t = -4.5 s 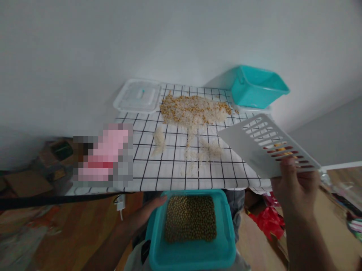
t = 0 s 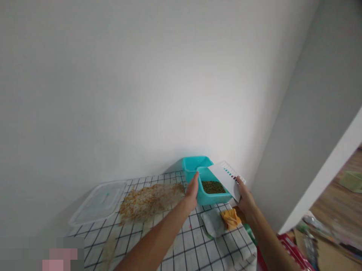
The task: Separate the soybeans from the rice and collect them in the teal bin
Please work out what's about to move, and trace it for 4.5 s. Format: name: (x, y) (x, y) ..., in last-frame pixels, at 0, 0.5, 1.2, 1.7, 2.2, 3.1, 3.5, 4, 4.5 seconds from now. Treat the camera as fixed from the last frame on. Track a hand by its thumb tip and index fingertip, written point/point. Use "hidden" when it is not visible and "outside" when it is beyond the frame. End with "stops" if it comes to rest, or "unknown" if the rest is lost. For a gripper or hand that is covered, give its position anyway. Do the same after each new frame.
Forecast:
white slotted plastic scraper: (227, 179) (224, 182) (161, 204) (154, 209) (143, 238) (145, 230) (149, 221) (151, 210) (153, 211)
right hand: (234, 176)/(230, 176) (232, 181)/(229, 180) (172, 200)/(172, 200) (162, 210)/(162, 207) (160, 242)/(145, 237) (162, 235)/(149, 229) (167, 222)/(156, 219) (163, 208)/(161, 206) (166, 209)/(164, 207)

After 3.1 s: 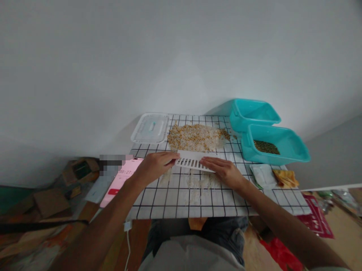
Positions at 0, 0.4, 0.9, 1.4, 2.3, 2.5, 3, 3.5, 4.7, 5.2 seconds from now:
white slotted plastic scraper: (194, 161) (196, 155) (198, 146) (201, 148) (198, 152) (198, 149) (198, 150) (198, 150) (198, 155) (198, 156)
left hand: (174, 160)/(180, 157) (177, 155)/(181, 151) (181, 147)/(183, 144) (184, 148)/(186, 146) (182, 152)/(185, 149) (182, 150)/(184, 147) (182, 151)/(184, 147) (182, 152)/(184, 149) (183, 155)/(186, 152) (183, 158)/(185, 154)
right hand: (210, 170)/(200, 162) (214, 161)/(203, 155) (211, 148)/(207, 145) (215, 150)/(211, 147) (212, 155)/(207, 152) (212, 153)/(208, 149) (214, 152)/(209, 149) (214, 155)/(210, 150) (216, 160)/(210, 155) (215, 160)/(210, 157)

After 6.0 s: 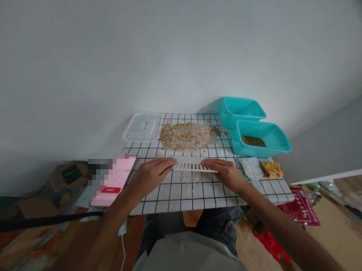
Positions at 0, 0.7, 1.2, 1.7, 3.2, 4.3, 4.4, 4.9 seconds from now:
white slotted plastic scraper: (191, 165) (195, 157) (202, 163) (205, 157) (196, 157) (197, 162) (197, 161) (196, 157)
left hand: (171, 167)/(177, 162) (177, 159)/(182, 155) (184, 164)/(189, 161) (187, 158)/(191, 155) (180, 160)/(184, 156) (180, 165)/(184, 161) (180, 164)/(184, 160) (180, 159)/(184, 155)
right hand: (212, 170)/(200, 165) (214, 163)/(202, 158) (224, 171)/(211, 163) (225, 164)/(213, 157) (217, 162)/(206, 157) (218, 168)/(206, 163) (218, 167)/(206, 161) (217, 163)/(205, 157)

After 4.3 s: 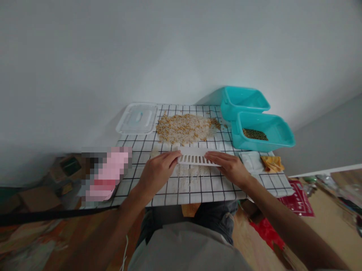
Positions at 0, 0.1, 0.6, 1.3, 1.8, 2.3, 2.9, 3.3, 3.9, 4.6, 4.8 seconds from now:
white slotted plastic scraper: (195, 156) (194, 155) (194, 150) (194, 153) (192, 160) (181, 152) (177, 151) (177, 158) (175, 158) (165, 155) (167, 154)
left hand: (177, 159)/(182, 155) (177, 158)/(181, 153) (177, 153)/(181, 149) (176, 156)/(181, 151) (173, 162)/(177, 157) (164, 155)/(167, 150) (158, 154)/(163, 147) (159, 162)/(163, 155) (156, 161)/(161, 156) (145, 156)/(150, 149) (146, 157)/(151, 151)
right hand: (217, 162)/(204, 157) (217, 161)/(204, 155) (216, 157)/(203, 151) (217, 159)/(204, 153) (214, 164)/(202, 159) (203, 156)/(192, 152) (198, 158)/(186, 152) (202, 164)/(187, 158) (200, 163)/(186, 158) (186, 161)/(176, 156) (188, 161)/(176, 156)

